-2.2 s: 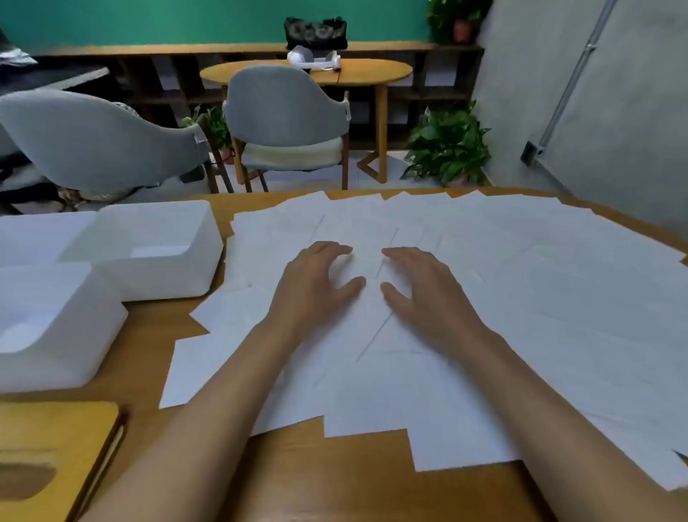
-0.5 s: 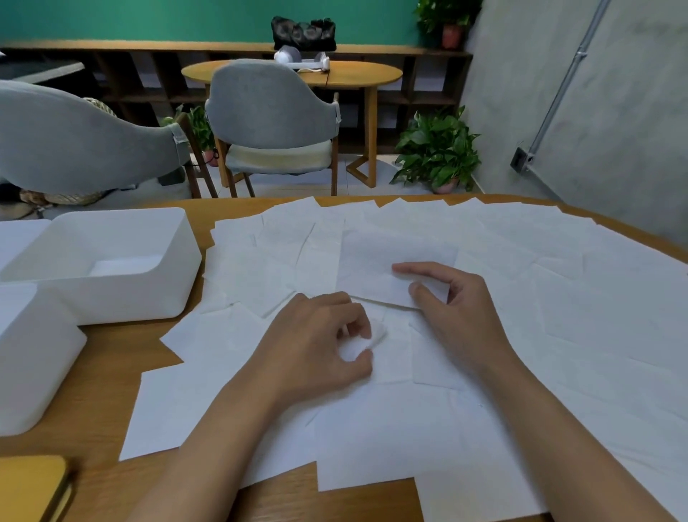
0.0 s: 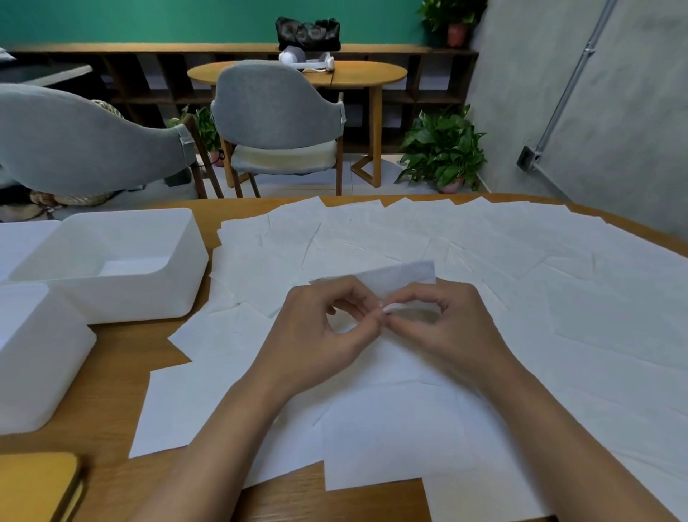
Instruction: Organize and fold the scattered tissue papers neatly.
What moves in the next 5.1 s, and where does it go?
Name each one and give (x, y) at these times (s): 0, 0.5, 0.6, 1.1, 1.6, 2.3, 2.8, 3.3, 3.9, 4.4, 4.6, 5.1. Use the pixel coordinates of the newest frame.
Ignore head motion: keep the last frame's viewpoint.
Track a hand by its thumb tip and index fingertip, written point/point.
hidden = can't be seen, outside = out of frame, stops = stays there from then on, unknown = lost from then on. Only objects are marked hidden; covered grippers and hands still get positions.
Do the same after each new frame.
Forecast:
stack of white tissues: (387, 278) (414, 289) (373, 310) (372, 306) (371, 299) (391, 293) (370, 300) (367, 310) (402, 283) (392, 287) (388, 279) (368, 306)
white tissue: (365, 317) (363, 295) hidden hidden hidden hidden hidden hidden hidden hidden hidden hidden
white tissue: hidden hidden hidden hidden (317, 379) (318, 374) (350, 318) hidden hidden hidden hidden hidden
white tissue: (393, 434) (393, 434) (393, 434) (393, 434) (393, 434) (393, 434) (393, 434) (393, 434) (393, 434) (387, 385) (371, 346) (362, 315)
left hand: (383, 315)/(379, 314) (347, 284)/(348, 277) (355, 298)/(354, 283) (354, 284)/(346, 259) (341, 274)/(341, 257) (348, 343)/(340, 333) (351, 288)/(346, 264) (354, 282)/(341, 258) (405, 424)/(395, 381) (385, 365)/(381, 358) (368, 322)/(364, 315) (361, 284)/(340, 260)
right hand: (380, 316)/(382, 305) (414, 292)/(403, 280) (403, 302)/(390, 286) (389, 295)/(385, 299) (394, 295)/(410, 232) (408, 291)/(395, 278) (387, 295)/(381, 292) (383, 298)/(400, 253) (425, 290)/(403, 277) (415, 282)/(398, 285) (413, 269)/(391, 295) (384, 304)/(383, 289)

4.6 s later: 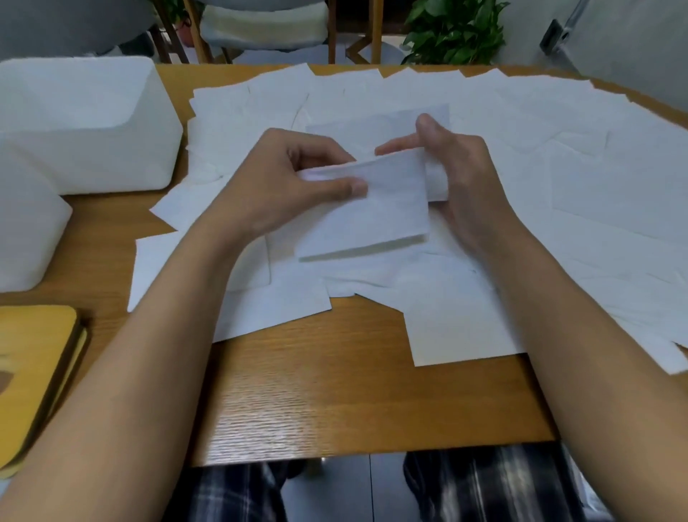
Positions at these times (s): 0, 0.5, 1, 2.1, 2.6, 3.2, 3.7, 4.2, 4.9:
stack of white tissues: (385, 138) (361, 169) (376, 151) (404, 143) (394, 141) (382, 142) (367, 166) (393, 144) (400, 125)
white tissue: (363, 207) (354, 174) hidden hidden hidden hidden hidden hidden hidden
white tissue: hidden hidden (354, 252) (361, 248) (364, 225) (350, 170) hidden hidden hidden
white tissue: hidden hidden hidden hidden hidden hidden hidden (368, 201) (373, 170)
left hand: (361, 183)/(357, 178) (355, 139)/(332, 113) (344, 116)/(310, 86) (362, 229)/(355, 215) (364, 200)/(365, 187) (334, 135)/(327, 129) (338, 121)/(324, 95) (347, 155)/(326, 96) (353, 167)/(357, 159)
right hand: (413, 120)/(387, 160) (379, 166)/(378, 152) (392, 145)/(389, 139) (427, 147)/(410, 133) (416, 143)/(400, 134) (387, 152)/(389, 146) (387, 155)/(392, 121) (419, 152)/(404, 127) (422, 127)/(402, 122)

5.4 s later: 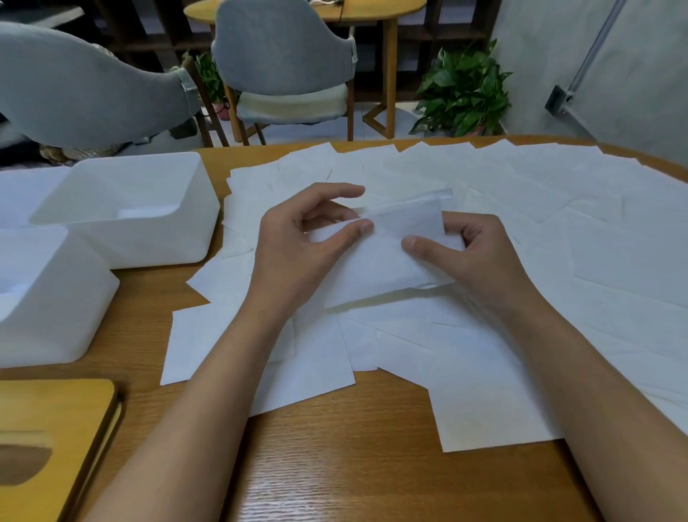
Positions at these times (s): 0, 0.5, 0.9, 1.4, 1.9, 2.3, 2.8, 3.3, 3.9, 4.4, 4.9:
stack of white tissues: (387, 243) (398, 234) (426, 215) (430, 215) (441, 225) (387, 238) (392, 229) (418, 221) (420, 218) (441, 224) (388, 252)
white tissue: hidden hidden (388, 295) (388, 295) (369, 233) (384, 236) hidden hidden hidden hidden hidden
white tissue: hidden hidden hidden hidden hidden hidden hidden (394, 297) (414, 280) (392, 224) hidden
left hand: (366, 224)/(358, 191) (371, 212)/(347, 173) (373, 253)/(362, 224) (405, 295)/(396, 255) (335, 202)/(336, 197) (353, 208)/(349, 201) (360, 204)/(338, 178) (377, 251)/(362, 195) (392, 270)/(389, 267) (375, 227)/(364, 183) (375, 238)/(362, 189)
right hand: (407, 237)/(403, 223) (415, 220)/(452, 164) (443, 219)/(431, 195) (448, 218)/(436, 192) (430, 206)/(411, 213) (404, 230)/(403, 212) (414, 223)/(449, 160) (438, 225)/(425, 204) (440, 226)/(422, 207) (434, 209)/(431, 212) (399, 239)/(413, 171)

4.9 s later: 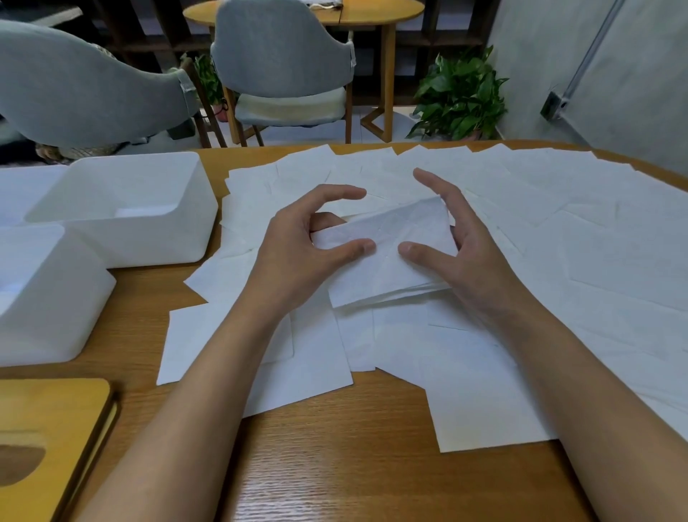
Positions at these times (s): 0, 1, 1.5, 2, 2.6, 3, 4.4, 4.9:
stack of white tissues: (387, 253) (429, 211) (422, 216) (402, 230) (389, 245) (390, 231) (415, 214) (388, 237)
white tissue: hidden (390, 286) (396, 289) (378, 256) hidden hidden hidden hidden
white tissue: hidden hidden hidden hidden (414, 350) (414, 350) (374, 241) hidden
left hand: (374, 240)/(362, 190) (395, 301)/(390, 270) (390, 290)/(389, 284) (365, 221)/(363, 209) (370, 215)/(348, 180) (370, 219)/(344, 172) (341, 207)/(338, 193) (354, 213)/(337, 186)
right hand: (398, 240)/(412, 173) (448, 221)/(437, 194) (440, 227)/(424, 205) (404, 235)/(400, 226) (402, 233)/(419, 164) (411, 232)/(404, 199) (420, 216)/(408, 212) (403, 231)/(426, 164)

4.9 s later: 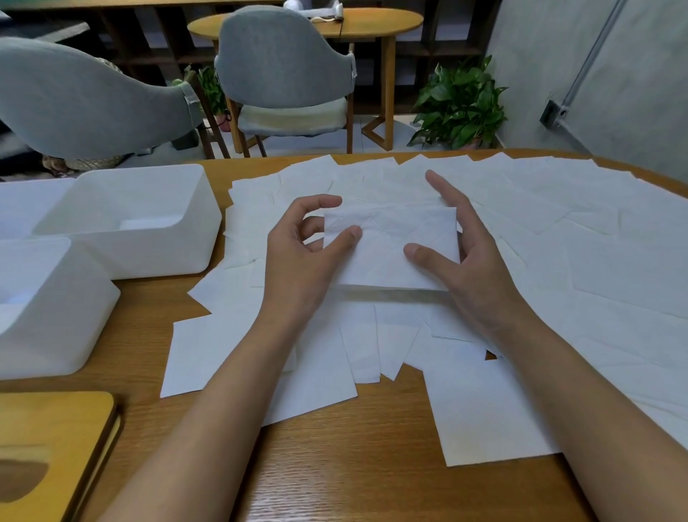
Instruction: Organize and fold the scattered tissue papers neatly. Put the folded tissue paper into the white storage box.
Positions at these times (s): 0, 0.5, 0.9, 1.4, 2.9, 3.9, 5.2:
stack of white tissues: (390, 248) (396, 245) (411, 238) (407, 240) (409, 230) (388, 248) (138, 175)
white tissue: (488, 411) (488, 411) (488, 411) (492, 408) (379, 262) hidden hidden
left hand: (357, 224)/(339, 197) (367, 227)/(335, 185) (441, 321)/(424, 304) (456, 386)/(448, 373) (351, 232)/(357, 224) (362, 225)/(346, 196) (81, 174)/(85, 141)
right hand: (405, 242)/(427, 176) (417, 246)/(431, 192) (435, 244)/(416, 232) (434, 243)/(414, 234) (461, 201)/(407, 233) (407, 249)/(424, 179) (164, 178)/(178, 140)

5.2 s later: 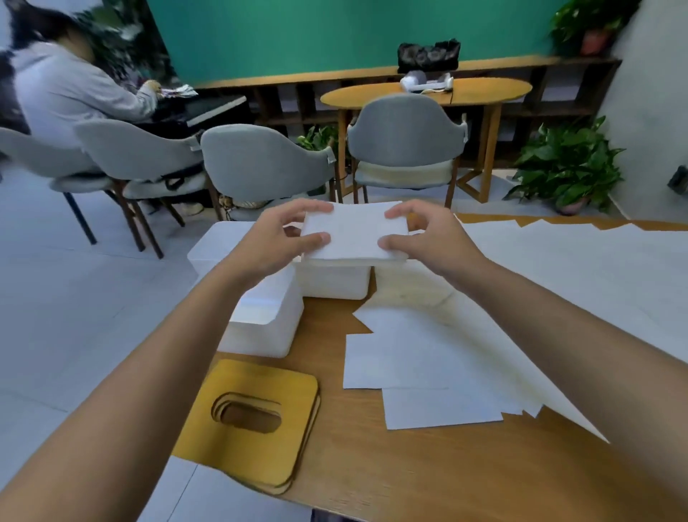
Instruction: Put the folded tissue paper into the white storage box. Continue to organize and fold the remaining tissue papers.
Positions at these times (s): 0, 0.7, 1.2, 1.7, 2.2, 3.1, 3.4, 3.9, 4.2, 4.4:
stack of white tissues: (355, 232) (323, 247) (331, 258) stops
white tissue: (396, 361) (396, 361) (396, 361) (396, 361) (397, 363) (494, 326) (509, 316) (502, 331) (513, 324) (527, 316)
white tissue: (439, 404) (439, 404) (439, 404) (439, 404) (439, 404) (434, 394) (451, 372) (480, 341) hidden hidden
left hand: (331, 232)/(334, 211) (299, 243)/(304, 239) (316, 235)/(317, 223) (394, 310)/(396, 284) (400, 348)/(400, 333) (453, 382)/(441, 356) (470, 359)/(460, 348) (503, 320)/(489, 292) (458, 327)/(457, 316) (467, 355)/(462, 337)
right hand: (378, 237)/(386, 213) (341, 253)/(346, 232) (335, 234)/(343, 215) (408, 315)/(403, 275) (454, 340)/(444, 312) (510, 326)/(499, 315) (521, 315)/(509, 308) (512, 322)/(506, 310) (544, 318)/(539, 302) (554, 318)/(530, 317)

